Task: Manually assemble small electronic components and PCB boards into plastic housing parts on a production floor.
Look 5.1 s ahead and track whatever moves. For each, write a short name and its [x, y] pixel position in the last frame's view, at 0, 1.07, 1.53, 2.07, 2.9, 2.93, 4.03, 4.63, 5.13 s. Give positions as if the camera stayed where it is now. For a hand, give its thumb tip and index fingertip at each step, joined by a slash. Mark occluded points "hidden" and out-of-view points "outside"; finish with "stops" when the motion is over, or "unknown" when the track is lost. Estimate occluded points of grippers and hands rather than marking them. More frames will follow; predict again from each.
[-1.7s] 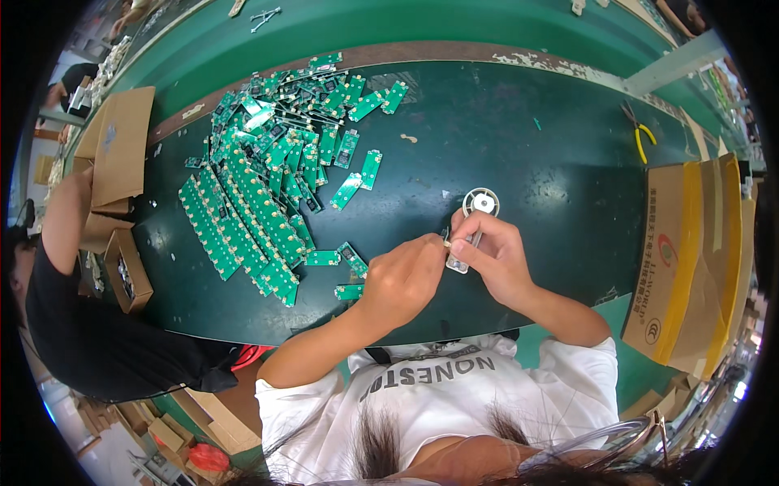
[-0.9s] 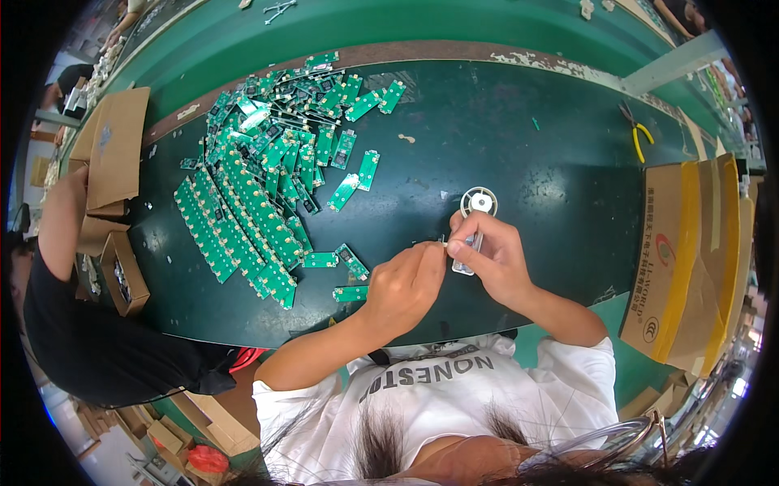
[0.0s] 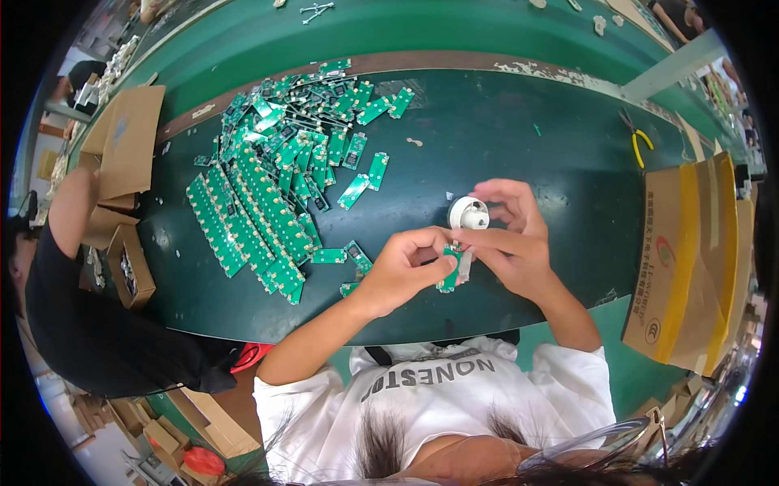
white plastic fan housing: [467, 227] [475, 223] [468, 231] [455, 216] [473, 218] [474, 217] [471, 226] [467, 233] [497, 6]
small green circuit board: [449, 269] [448, 255] [443, 262] [445, 237] [464, 243] [465, 244] [447, 250] [452, 256] hidden
left hand: [454, 262]/[446, 264] [454, 259]/[449, 254] [445, 266]/[427, 265] [448, 249]/[433, 246] [448, 246]/[448, 214] [448, 245]/[453, 220] [445, 255]/[440, 232] [448, 255]/[435, 219] [442, 251]/[454, 233]
right hand: [468, 243]/[458, 231] [465, 247]/[458, 237] [459, 253]/[456, 246] [455, 247]/[466, 234] [469, 238]/[467, 219] [469, 237]/[467, 221] [467, 241]/[472, 231] [449, 253]/[447, 244] [504, 28]/[502, 31]

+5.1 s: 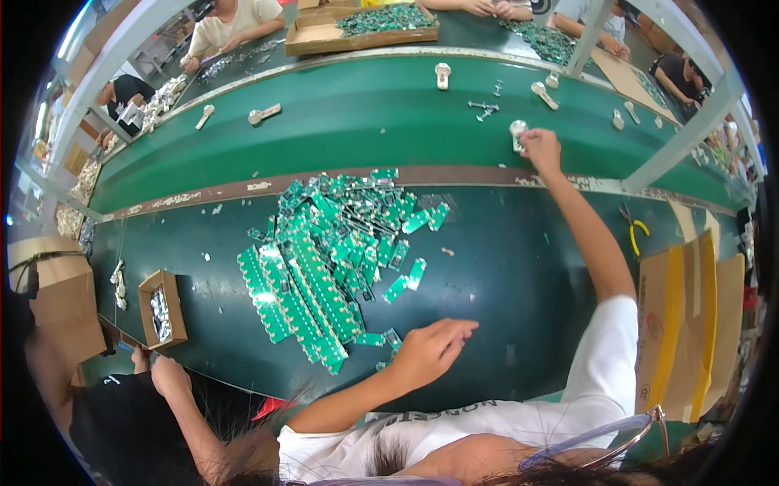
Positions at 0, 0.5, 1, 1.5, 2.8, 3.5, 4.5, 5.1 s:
white plastic fan housing: [520, 136] [630, 135] stops
white plastic fan housing: [442, 75] [442, 75] [455, 126] [493, 261] [504, 244] stops
pile of small green circuit boards: [353, 225] [353, 225] [353, 225] [353, 225] [397, 283] [414, 309] stops
stack of long green circuit board strips: [301, 298] [301, 298] [298, 296] [291, 292] [274, 294] [289, 291] [297, 299] [285, 294]
left hand: [461, 338]/[472, 325] [454, 362]/[472, 347] [405, 345]/[407, 311] [369, 322]/[359, 295] [329, 331]/[314, 315] [300, 328]/[286, 317] [318, 340]/[303, 335] [339, 313]/[326, 297]
right hand: [522, 135]/[519, 138] [434, 78]/[443, 57] [446, 125]/[451, 124] [486, 241]/[490, 202] [339, 241]/[323, 222] [282, 255]/[254, 239] [344, 217]/[345, 205] [367, 221]/[384, 213]

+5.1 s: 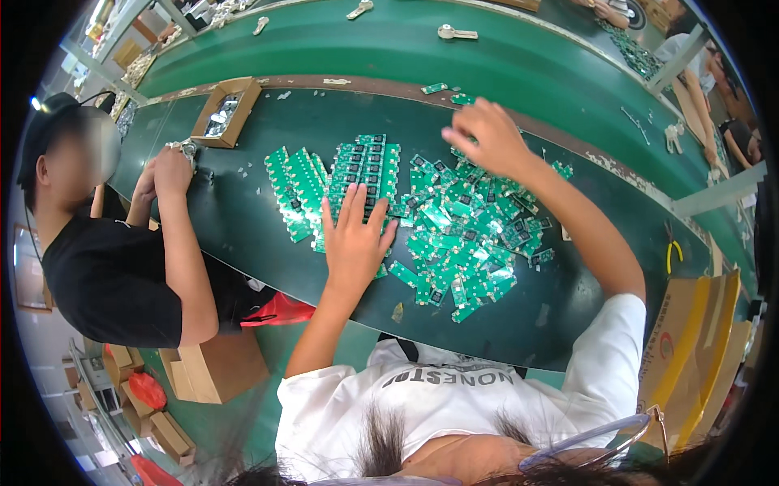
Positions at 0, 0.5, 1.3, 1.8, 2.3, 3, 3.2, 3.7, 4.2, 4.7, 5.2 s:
white plastic fan housing: [569, 207] [569, 207] [569, 207] [569, 207] [569, 207] [569, 207] [569, 207] [569, 207] [575, 218] [591, 228] [541, 210]
pile of small green circuit boards: [475, 231] [474, 233] [472, 234] [480, 215] stops
left hand: [390, 222]/[382, 202] [401, 230]/[392, 222] [380, 210]/[381, 194] [366, 328]/[368, 324] [378, 327]/[380, 328] [390, 294]/[389, 296] [377, 314]/[372, 317] [495, 274]/[497, 260] [492, 239]/[505, 227] [505, 245]/[514, 237] [518, 243]/[512, 232]
right hand: [448, 138]/[466, 137] [458, 157]/[450, 139] [510, 232]/[505, 206] [526, 382]/[534, 378] [522, 360]/[527, 358] [539, 347]/[543, 348] [536, 355]/[539, 356] [601, 280]/[617, 263] [573, 220]/[580, 205] [581, 219]/[599, 193] [534, 215]/[554, 179]

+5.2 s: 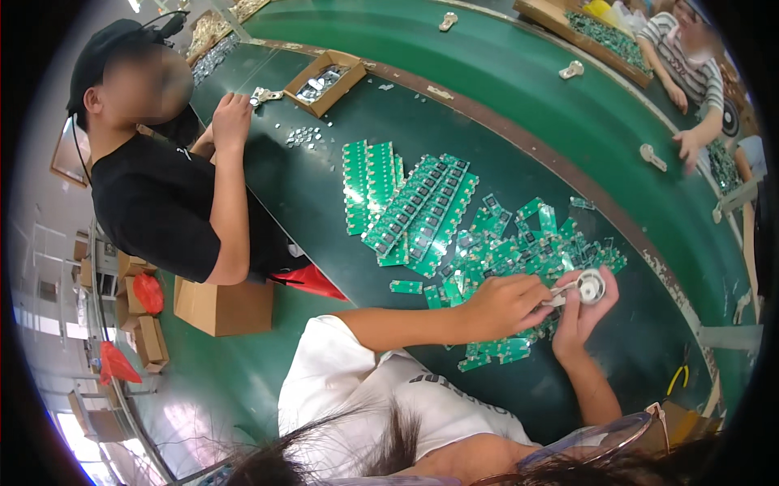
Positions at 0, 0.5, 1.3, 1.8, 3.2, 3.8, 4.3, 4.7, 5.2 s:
left hand: [547, 311]/[546, 299] [540, 294]/[532, 287] [545, 290]/[545, 282] [531, 281]/[541, 258] [528, 284]/[532, 273] [535, 296]/[532, 289] [533, 294]/[530, 288] [535, 292]/[533, 285] [540, 305]/[539, 293]
right hand: [572, 291]/[602, 265] [554, 297]/[571, 287] [553, 296]/[553, 286] [550, 291]/[554, 289] [539, 296]/[547, 292] [543, 294]/[550, 294] [539, 294]/[548, 293] [540, 296]/[544, 295] [547, 298]/[549, 300]

